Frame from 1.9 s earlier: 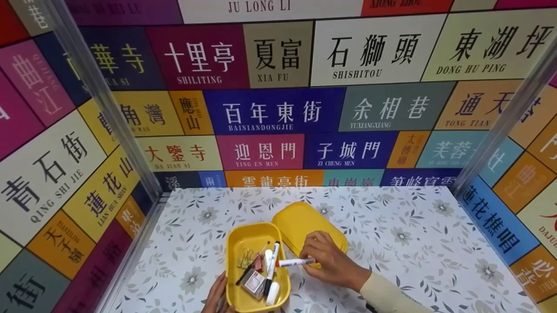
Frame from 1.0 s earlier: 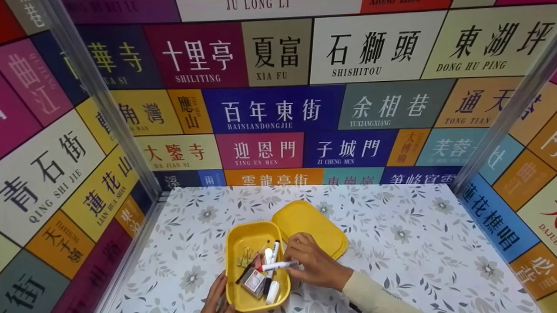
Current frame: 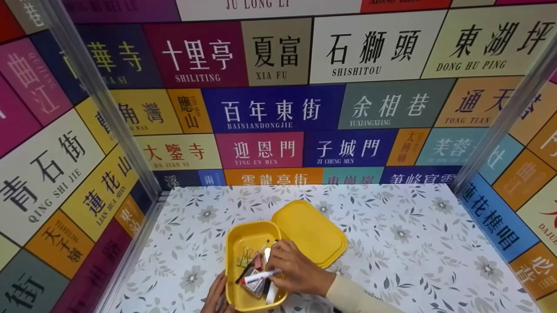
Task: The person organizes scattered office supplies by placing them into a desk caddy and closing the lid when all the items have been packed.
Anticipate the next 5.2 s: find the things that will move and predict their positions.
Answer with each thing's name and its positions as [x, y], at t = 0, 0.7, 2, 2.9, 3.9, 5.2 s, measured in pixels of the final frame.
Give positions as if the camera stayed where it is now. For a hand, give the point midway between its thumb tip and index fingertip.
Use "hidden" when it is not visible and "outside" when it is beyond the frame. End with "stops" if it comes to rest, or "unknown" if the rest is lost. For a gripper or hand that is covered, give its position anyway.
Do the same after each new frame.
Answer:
white marker with red cap: [263, 276] [255, 286] [251, 286] [255, 282] stops
left hand: [237, 281] [238, 281] [237, 280] [239, 274] [289, 273] [326, 278]
right hand: [276, 269] [267, 277] [273, 271] [294, 261] [316, 254] [336, 244]

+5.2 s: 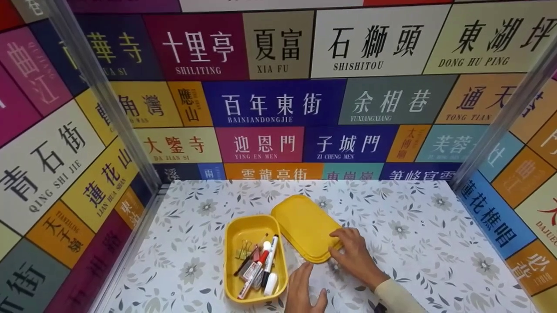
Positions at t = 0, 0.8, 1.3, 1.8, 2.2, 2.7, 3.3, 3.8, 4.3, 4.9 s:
yellow plastic lid: [307, 228] [307, 228] [307, 228] [307, 228] [308, 229] [311, 230] [322, 226] [320, 222] [308, 227] [293, 230]
left hand: [324, 271] [321, 268] [321, 261] [319, 260] [313, 257] [309, 252] [314, 246] [306, 246] [294, 251] [279, 255]
right hand: [334, 238] [343, 231] [344, 228] [344, 231] [347, 232] [350, 235] [362, 235] [360, 237] [348, 241] [333, 245]

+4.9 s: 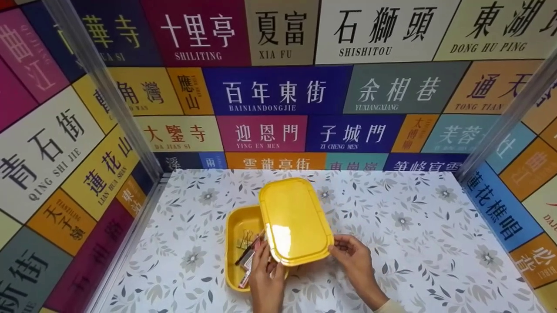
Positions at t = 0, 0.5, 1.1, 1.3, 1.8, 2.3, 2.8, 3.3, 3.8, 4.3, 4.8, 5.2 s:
yellow plastic lid: [295, 221] [280, 225] [268, 227] [262, 229] [254, 231] [260, 224] [270, 219] [269, 217] [266, 216] [258, 218] [260, 226] [261, 231]
left hand: [281, 246] [266, 250] [251, 255] [246, 257] [238, 259] [246, 257] [266, 255] [289, 241] [285, 233] [267, 221] [257, 215] [252, 220]
right hand: [335, 236] [320, 238] [308, 242] [303, 243] [294, 244] [300, 231] [305, 226] [298, 231] [290, 240] [279, 249] [271, 260] [270, 263]

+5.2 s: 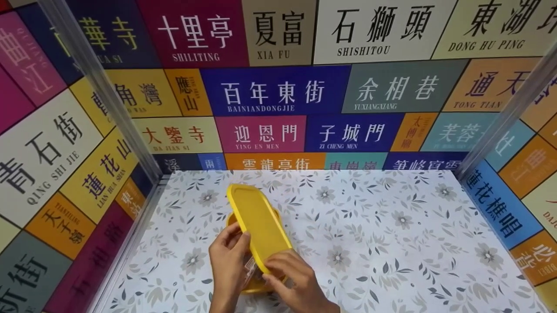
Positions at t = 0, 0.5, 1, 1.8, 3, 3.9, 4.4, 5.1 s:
yellow plastic lid: [261, 232] [262, 238] [261, 245] [262, 251] [256, 256] [254, 256] [254, 256] [257, 252]
left hand: [252, 221] [245, 228] [240, 234] [237, 239] [229, 249] [227, 251] [228, 251] [232, 244]
right hand: [271, 264] [290, 241] [298, 230] [294, 237] [288, 244] [285, 244] [285, 245] [288, 241]

